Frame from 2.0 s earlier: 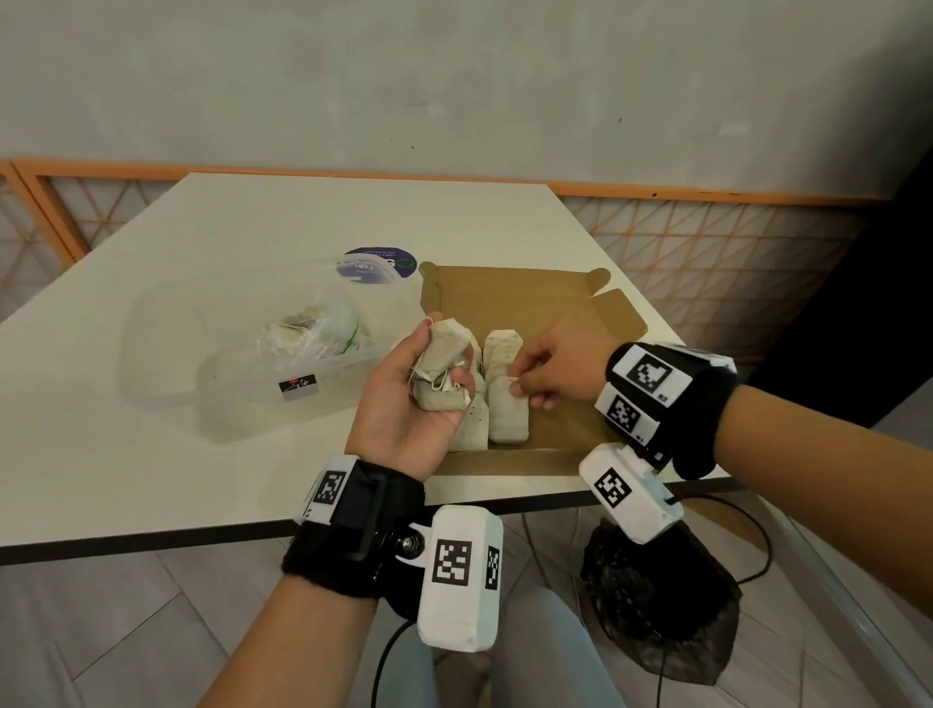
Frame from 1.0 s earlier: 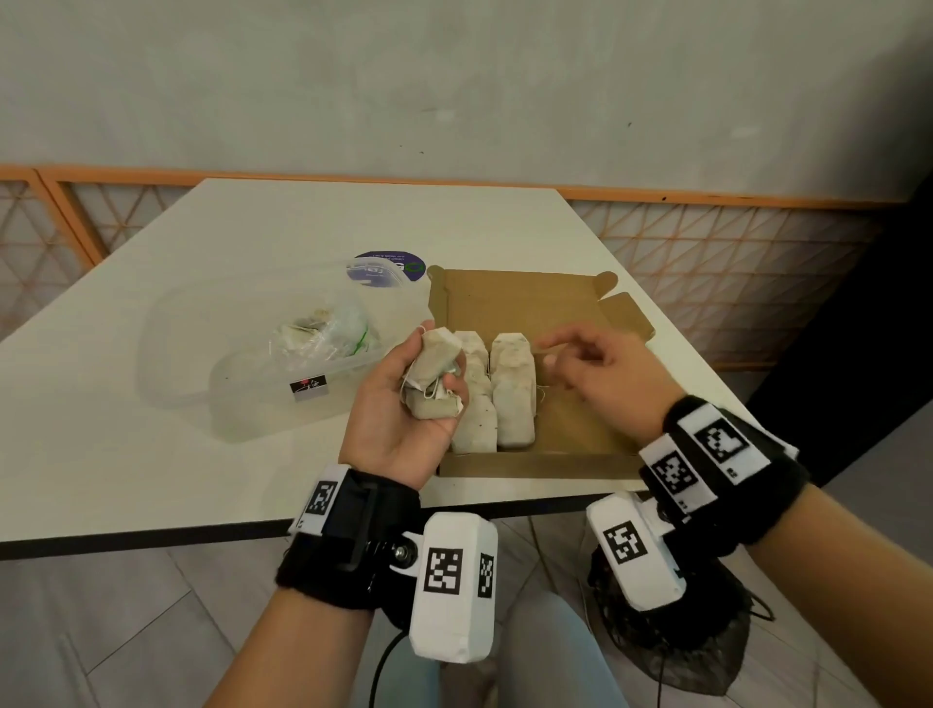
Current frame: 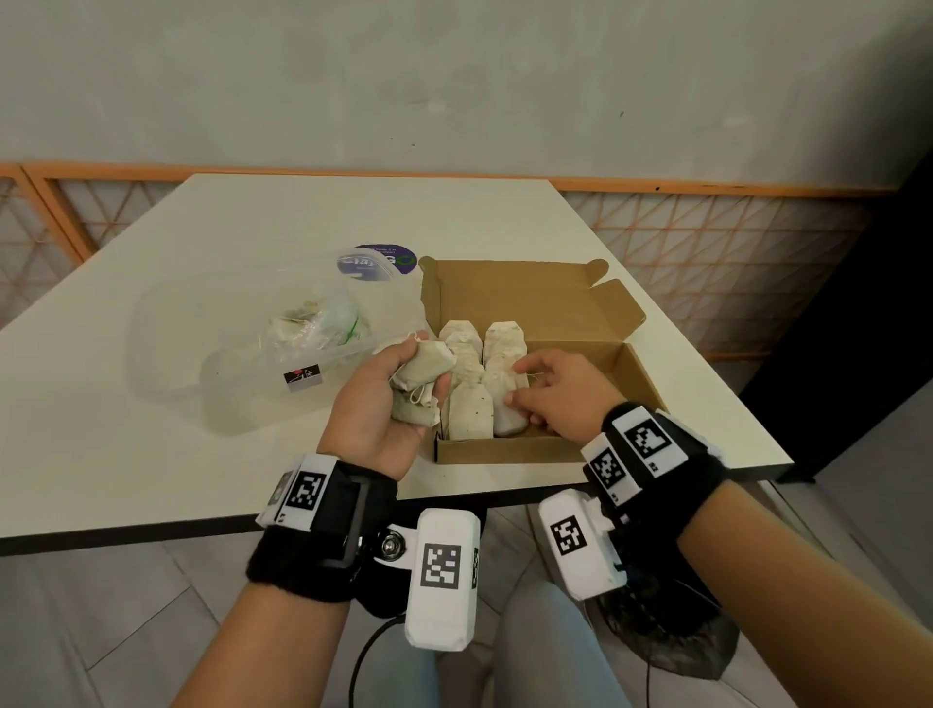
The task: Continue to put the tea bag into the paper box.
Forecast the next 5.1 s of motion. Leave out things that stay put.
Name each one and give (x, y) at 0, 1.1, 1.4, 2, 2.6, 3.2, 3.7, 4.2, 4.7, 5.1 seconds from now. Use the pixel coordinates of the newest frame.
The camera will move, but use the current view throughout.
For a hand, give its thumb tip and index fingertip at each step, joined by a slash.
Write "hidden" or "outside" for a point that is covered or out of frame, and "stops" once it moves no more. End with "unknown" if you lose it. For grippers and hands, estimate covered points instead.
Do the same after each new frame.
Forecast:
small bunch of white tea bags: (418, 382) (442, 373) (442, 374) (439, 374) (438, 376) (436, 377) (473, 375) (479, 376) (483, 389) (470, 381)
square white tea bag: hidden hidden hidden hidden hidden hidden (493, 346) (516, 310) (519, 360) (536, 348)
left hand: (419, 338)/(432, 331) (443, 334)/(455, 326) (442, 335)/(456, 326) (442, 335)/(452, 328) (441, 336)/(452, 329) (438, 336)/(451, 328) (466, 309)/(514, 315) (506, 326)/(508, 320) (523, 356)/(513, 351) (489, 329)/(493, 338)
right hand: (501, 394)/(506, 372) (493, 392)/(490, 356) (500, 374)/(504, 356) (514, 423)/(534, 427) (518, 408)/(520, 405) (527, 390)/(518, 386) (481, 383)/(472, 323) (534, 314)/(523, 310) (516, 356)/(509, 338) (536, 340)/(537, 330)

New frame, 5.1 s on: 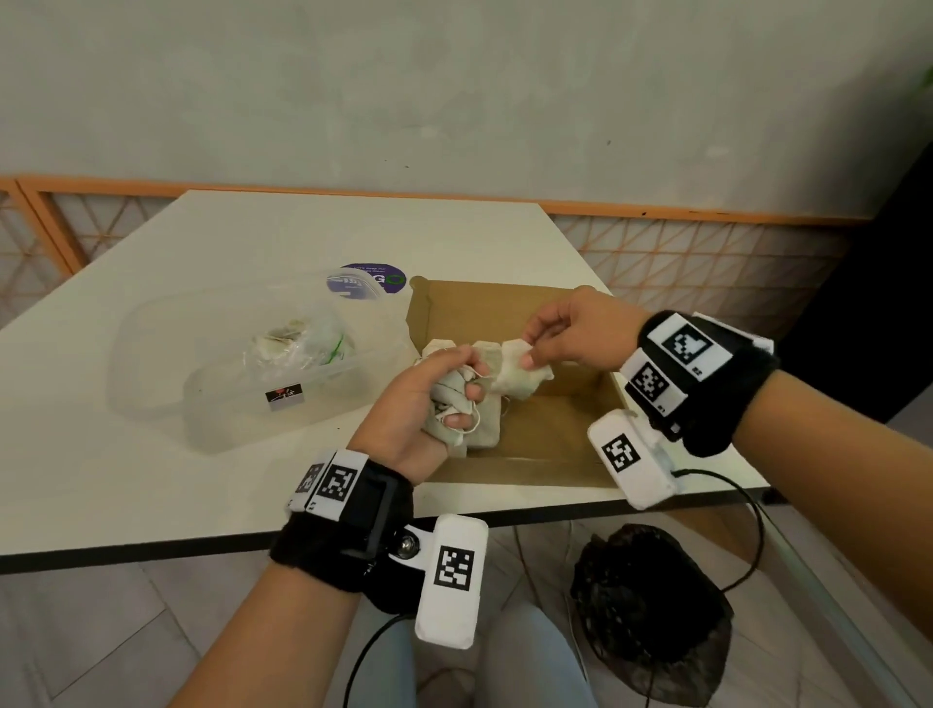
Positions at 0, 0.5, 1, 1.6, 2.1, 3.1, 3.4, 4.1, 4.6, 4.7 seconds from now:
small bunch of white tea bags: (450, 403) (436, 403) (431, 400) (436, 399) (435, 399) (466, 357) (471, 380) (468, 359) (464, 379) (468, 386)
square white tea bag: (518, 371) (553, 369) (530, 394) (526, 393) (522, 382) (521, 395) stops
square white tea bag with string: hidden hidden hidden hidden hidden hidden (487, 351) (546, 346) (516, 372) (517, 371)
left hand: (470, 352)/(474, 361) (445, 339)/(465, 351) (440, 338)/(457, 350) (444, 338)/(462, 347) (443, 338)/(463, 347) (479, 357)/(481, 342) (483, 364)/(478, 347) (468, 349)/(460, 342) (475, 366)/(473, 358) (483, 346)/(495, 354)
right hand: (517, 363)/(518, 352) (548, 350)/(550, 341) (522, 375)/(518, 364) (518, 379)/(528, 358) (523, 354)/(525, 345) (498, 341)/(499, 336) (495, 368)/(492, 345) (535, 361)/(537, 338) (513, 369)/(514, 352) (514, 369)/(523, 347)

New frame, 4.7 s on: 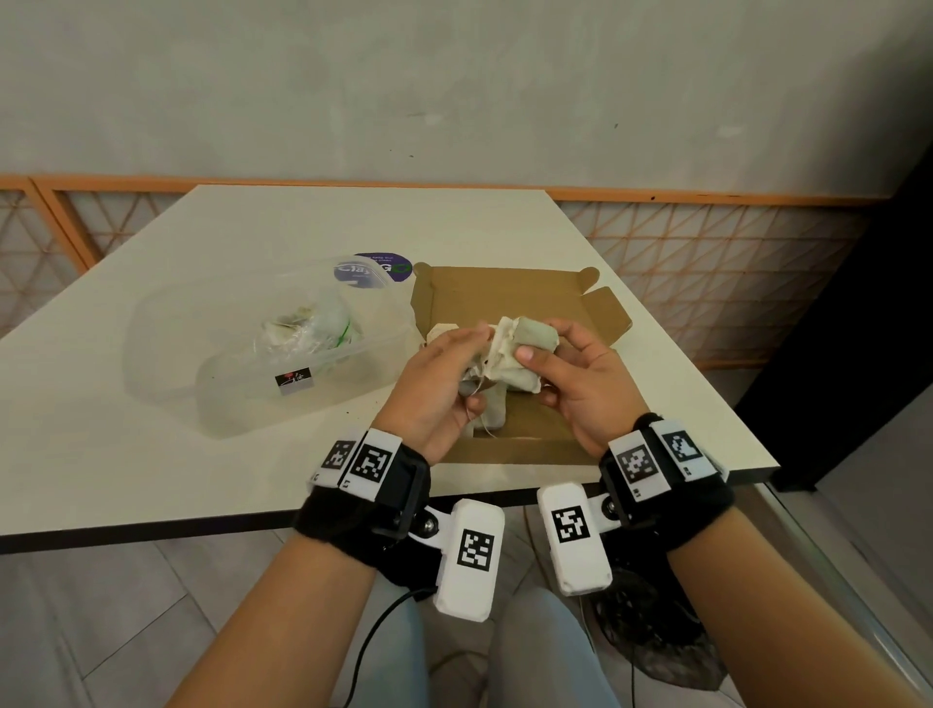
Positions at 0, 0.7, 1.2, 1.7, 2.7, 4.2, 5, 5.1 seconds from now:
small bunch of white tea bags: (474, 368) (488, 369) (483, 379) (481, 378) (469, 340) (469, 365) (461, 372) (463, 375)
square white tea bag with string: (522, 352) (532, 347) (530, 364) (561, 359) (570, 357) (526, 380) stops
square white drawstring tea bag: hidden hidden hidden hidden (478, 310) (512, 320) (494, 349) (499, 345)
left hand: (489, 328)/(500, 335) (494, 341)/(498, 346) (506, 352)/(511, 348) (502, 347)/(504, 344) (471, 329)/(472, 332) (476, 331)/(485, 332) (459, 331)/(485, 319) (469, 324)/(487, 320)
right hand: (519, 350)/(528, 327) (526, 348)/(539, 326) (534, 331)/(540, 302) (563, 336)/(560, 330) (565, 345)/(558, 342) (503, 310)/(505, 306) (507, 342)/(515, 345) (515, 338)/(518, 339)

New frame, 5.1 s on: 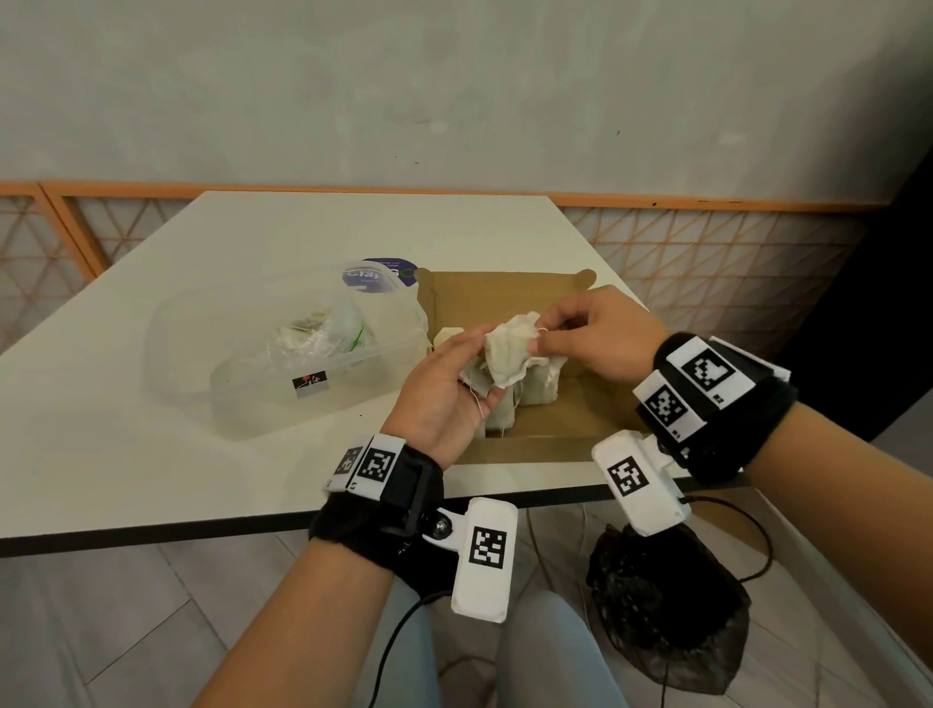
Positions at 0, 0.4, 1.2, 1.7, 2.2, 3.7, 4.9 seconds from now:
square white drawstring tea bag: (512, 349) (527, 342) (545, 370) (548, 361) (546, 367) (551, 348) (543, 340)
left hand: (482, 328)/(500, 324) (508, 344)/(500, 338) (528, 363)/(521, 358) (530, 361)/(523, 355) (528, 366)/(514, 357) (511, 348)/(505, 359) (532, 359)/(524, 353)
right hand: (527, 342)/(530, 343) (524, 316)/(534, 332) (519, 338)/(526, 354) (533, 321)/(542, 337) (607, 248)/(600, 266) (550, 317)/(559, 321) (528, 328)/(532, 326)

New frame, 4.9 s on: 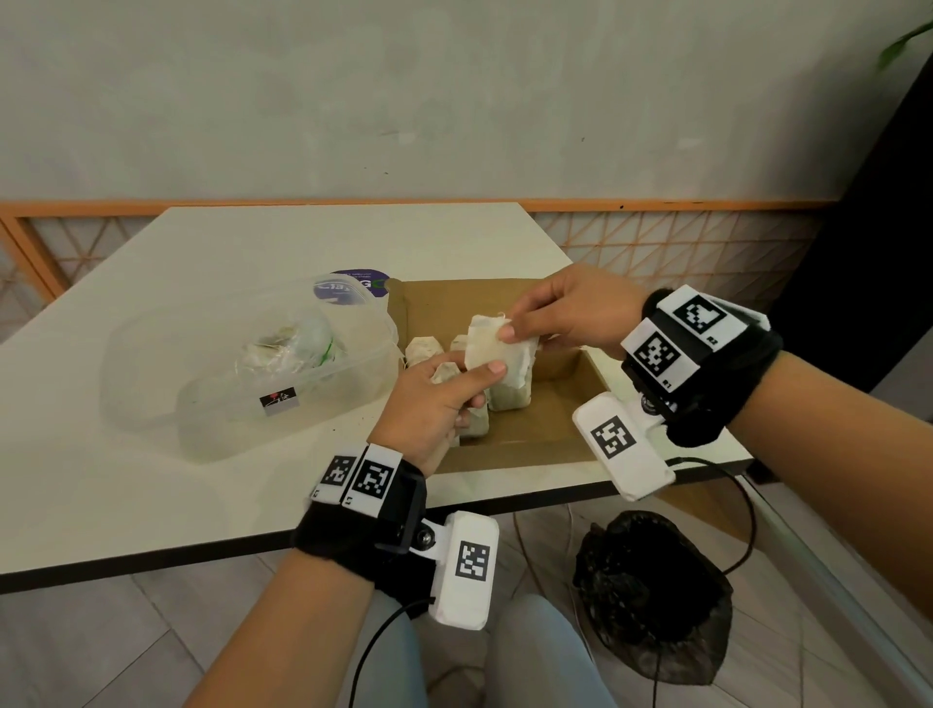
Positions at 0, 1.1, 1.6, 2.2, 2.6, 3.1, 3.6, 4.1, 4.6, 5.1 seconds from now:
square white drawstring tea bag: (499, 349) (548, 369) (552, 367) (554, 355) stops
white tea bag with folded corners: hidden (435, 368) (434, 369) (436, 375) (437, 379) (484, 351) (482, 355) (493, 350) (474, 353) (440, 412)
left hand: (501, 365)/(493, 360) (480, 351)/(477, 351) (481, 350)/(476, 351) (464, 339)/(472, 349) (412, 324)/(469, 343) (470, 350)/(469, 349) (463, 347)/(459, 350) (483, 356)/(478, 353) (390, 386)/(371, 360) (415, 413)/(414, 374)
right hand: (496, 335)/(500, 332) (556, 366)/(567, 359) (568, 362)/(585, 361) (563, 404)/(543, 392) (432, 406)/(440, 378) (472, 359)/(481, 352) (482, 347)/(487, 344) (500, 333)/(483, 338) (477, 345)/(476, 336) (440, 407)/(441, 401)

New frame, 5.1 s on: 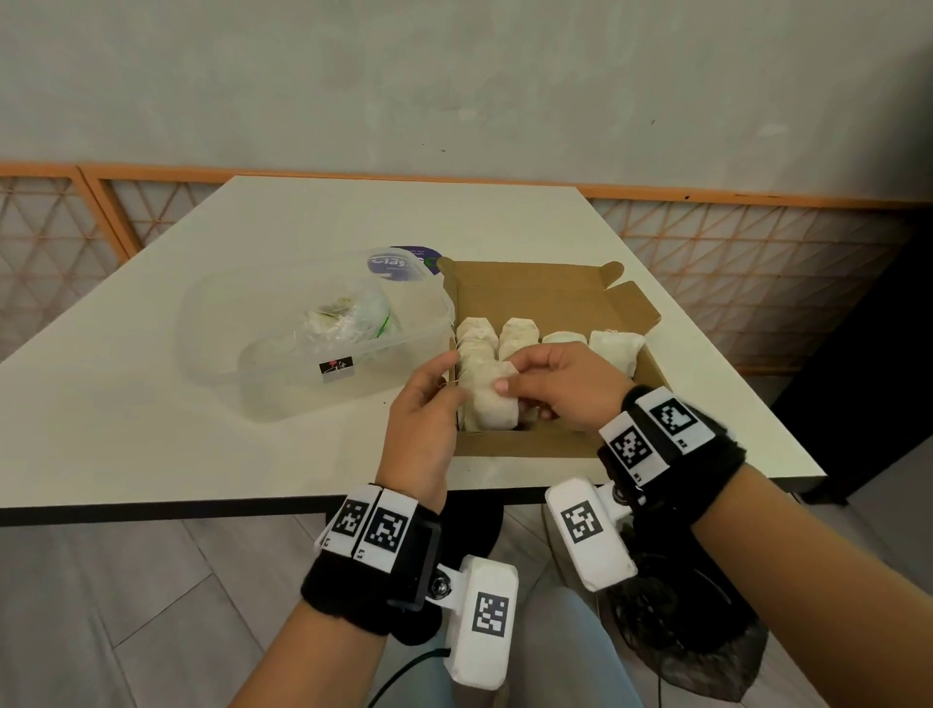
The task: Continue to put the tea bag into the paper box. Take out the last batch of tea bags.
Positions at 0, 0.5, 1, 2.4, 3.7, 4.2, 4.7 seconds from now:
clump of pale tea bags: (334, 317) (334, 317) (334, 317) (346, 299) (328, 259) (337, 257) (348, 270)
clear plastic zip bag: (347, 318) (347, 318) (347, 318) (342, 318) (328, 304) (335, 302) (333, 311)
left hand: (467, 393)/(469, 354) (463, 400)/(467, 358) (460, 395)/(468, 359) (356, 283)/(337, 303) (310, 296)/(332, 288) (303, 306)/(326, 301) (329, 316)/(322, 321)
right hand: (493, 389)/(495, 383) (483, 389)/(490, 376) (481, 417)/(512, 430) (375, 316)/(359, 307) (313, 265)/(316, 235) (347, 215)/(345, 223) (367, 261)/(359, 243)

